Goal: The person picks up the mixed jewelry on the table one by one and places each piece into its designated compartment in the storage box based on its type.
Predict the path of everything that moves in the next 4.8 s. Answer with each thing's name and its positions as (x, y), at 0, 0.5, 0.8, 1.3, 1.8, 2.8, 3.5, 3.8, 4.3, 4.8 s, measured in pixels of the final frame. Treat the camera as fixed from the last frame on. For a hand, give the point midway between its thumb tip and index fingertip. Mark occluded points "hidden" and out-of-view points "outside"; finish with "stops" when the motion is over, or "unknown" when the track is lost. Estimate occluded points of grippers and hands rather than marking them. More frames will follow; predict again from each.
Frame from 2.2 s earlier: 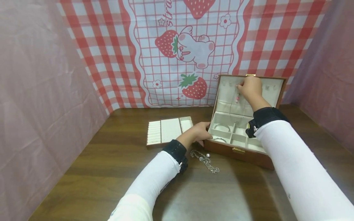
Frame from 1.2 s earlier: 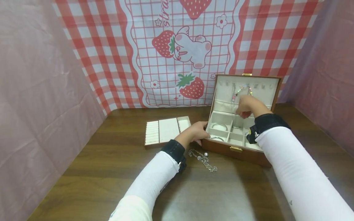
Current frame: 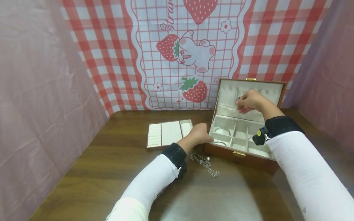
left hand: (213, 132) (234, 107) (237, 108) (238, 104) (240, 108) (234, 112) (236, 111) (229, 116) (213, 123) (191, 134)
right hand: (239, 104) (239, 100) (239, 96) (243, 87) (242, 86) (240, 102) (233, 97) (229, 105) (224, 118) (220, 132)

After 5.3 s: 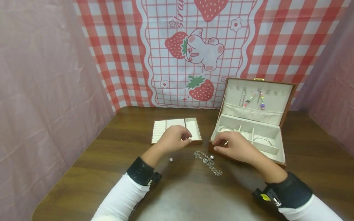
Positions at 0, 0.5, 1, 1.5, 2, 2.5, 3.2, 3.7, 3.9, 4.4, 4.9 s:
silver chain necklace with round pendant: (208, 163) (208, 163) (205, 159) (203, 159) (209, 155) (214, 142) (197, 149) (189, 155) (188, 154) (194, 156) (199, 157)
left hand: (194, 139) (197, 145) (198, 146) (199, 149) (206, 154) (205, 148) (193, 128) (196, 129) (199, 130) (201, 132) (206, 140)
right hand: (217, 147) (215, 165) (218, 167) (212, 157) (214, 140) (222, 131) (207, 150) (206, 148) (204, 142) (200, 144) (210, 137)

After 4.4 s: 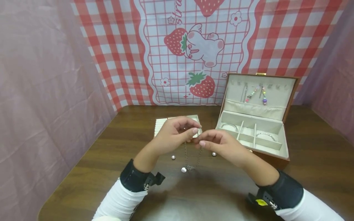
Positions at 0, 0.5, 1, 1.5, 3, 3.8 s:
silver chain necklace with round pendant: (190, 154) (201, 156) (213, 150) (234, 135) (276, 97) (275, 104)
left hand: (202, 130) (207, 137) (209, 141) (213, 135) (219, 134) (219, 133)
right hand: (201, 142) (210, 134) (213, 121) (226, 109) (277, 64) (280, 80)

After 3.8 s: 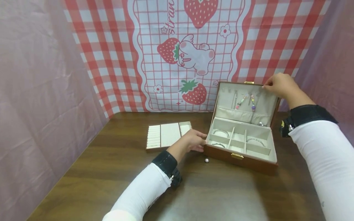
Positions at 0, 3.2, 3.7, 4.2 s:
left hand: (211, 139) (217, 123) (245, 112) (245, 116)

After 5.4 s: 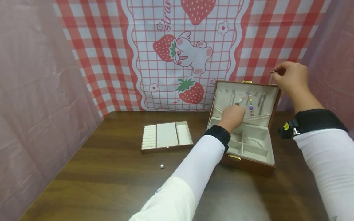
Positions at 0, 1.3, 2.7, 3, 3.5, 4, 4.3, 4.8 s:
left hand: (242, 116) (240, 117) (212, 124) (194, 128) (177, 139) (173, 145) (169, 144) (159, 138)
right hand: (277, 72) (265, 113) (229, 125) (221, 128) (209, 137) (198, 149) (196, 155) (187, 160)

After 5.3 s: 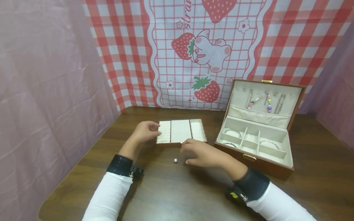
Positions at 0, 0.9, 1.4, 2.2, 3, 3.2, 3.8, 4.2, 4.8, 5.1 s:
pearl stud earring: (175, 161) (175, 161) (176, 150) (180, 134) (180, 137) stops
right hand: (187, 156) (179, 161) (179, 149) (183, 133) (182, 136) (182, 137) (187, 136) (201, 146) (223, 157) (221, 160)

